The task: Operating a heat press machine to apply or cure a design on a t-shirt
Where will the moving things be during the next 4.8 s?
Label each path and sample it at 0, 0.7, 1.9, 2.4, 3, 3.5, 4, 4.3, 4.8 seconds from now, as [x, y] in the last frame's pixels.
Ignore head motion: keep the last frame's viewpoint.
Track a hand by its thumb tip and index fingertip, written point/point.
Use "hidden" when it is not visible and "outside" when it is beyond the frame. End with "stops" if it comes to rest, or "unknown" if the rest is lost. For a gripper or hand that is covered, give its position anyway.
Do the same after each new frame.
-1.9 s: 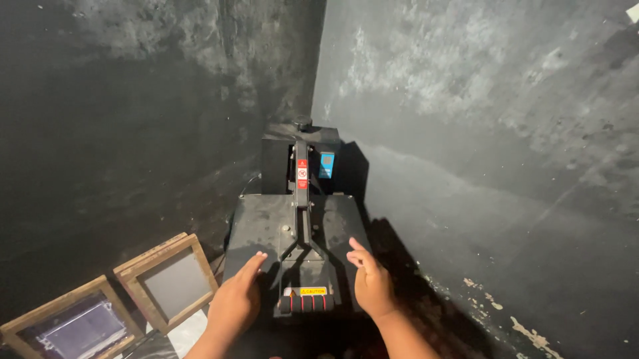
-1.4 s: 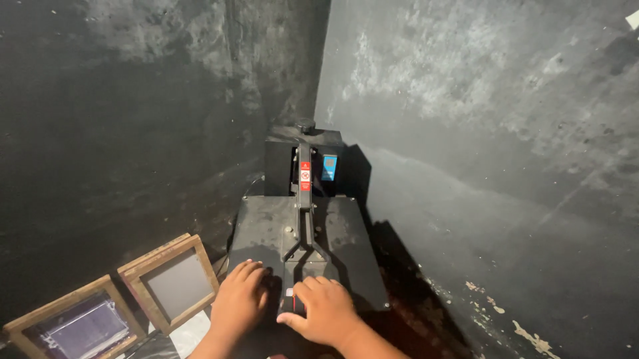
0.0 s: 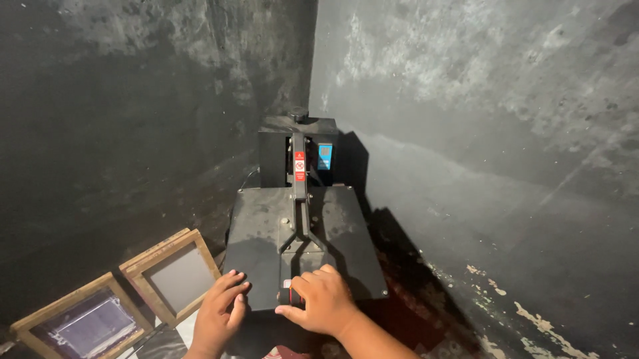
black heat press upper platen with lever handle: [301, 240] [301, 242] [301, 244] [300, 242] [302, 242] [302, 240] [308, 214] [309, 199] [310, 187]
left hand: [240, 296]/[248, 285] [240, 297]/[244, 287] [231, 297]/[239, 284] [230, 293]/[236, 278] [227, 291]/[237, 275] [224, 289]/[235, 278] [219, 240]/[232, 234] [217, 200]/[231, 199] [211, 200]/[218, 190]
right hand: [277, 312]/[297, 293] [370, 273]/[374, 257] [310, 308]/[311, 288] [332, 293]/[323, 256] [388, 282]/[377, 268] [388, 278]/[378, 266] [403, 233]/[391, 223] [405, 196]/[392, 196] [421, 194]/[417, 174]

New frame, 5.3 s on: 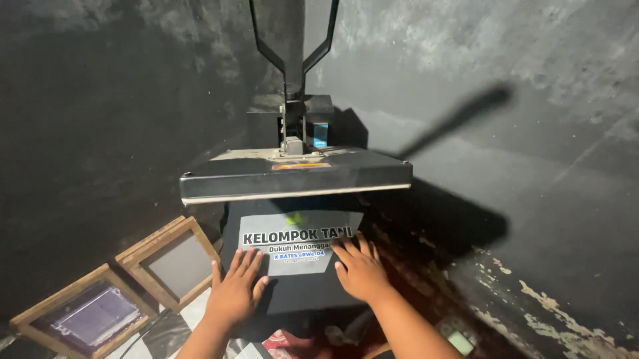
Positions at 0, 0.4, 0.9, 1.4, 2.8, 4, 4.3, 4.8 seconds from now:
left hand: [265, 279]/[260, 254] [266, 281]/[260, 257] [263, 283]/[260, 259] [260, 288]/[262, 264] stops

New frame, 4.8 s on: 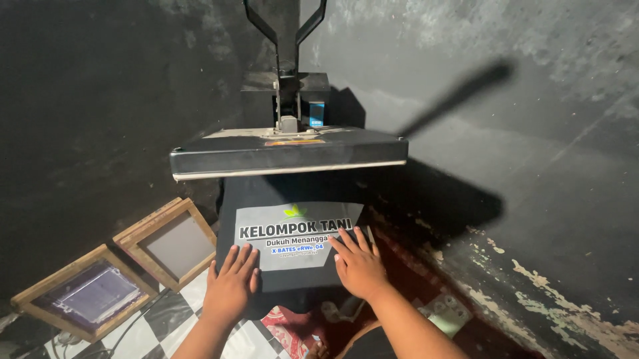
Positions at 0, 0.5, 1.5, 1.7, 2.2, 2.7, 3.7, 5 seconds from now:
black heat press upper platen with lever handle: [289, 149] [289, 149] [289, 149] [289, 149] [297, 149] [297, 194] [295, 214] [294, 216]
left hand: [255, 272]/[256, 251] [255, 272]/[255, 251] [254, 269]/[247, 239] [204, 221]/[202, 226] [187, 134]/[172, 167] [208, 226]/[190, 261] [215, 270]/[210, 299] [266, 238]/[258, 224]
right hand: [338, 257]/[329, 238] [338, 257]/[329, 239] [367, 241]/[352, 227] [418, 197]/[403, 184] [411, 129]/[417, 154] [389, 213]/[409, 236] [379, 255]/[391, 269] [335, 228]/[335, 218]

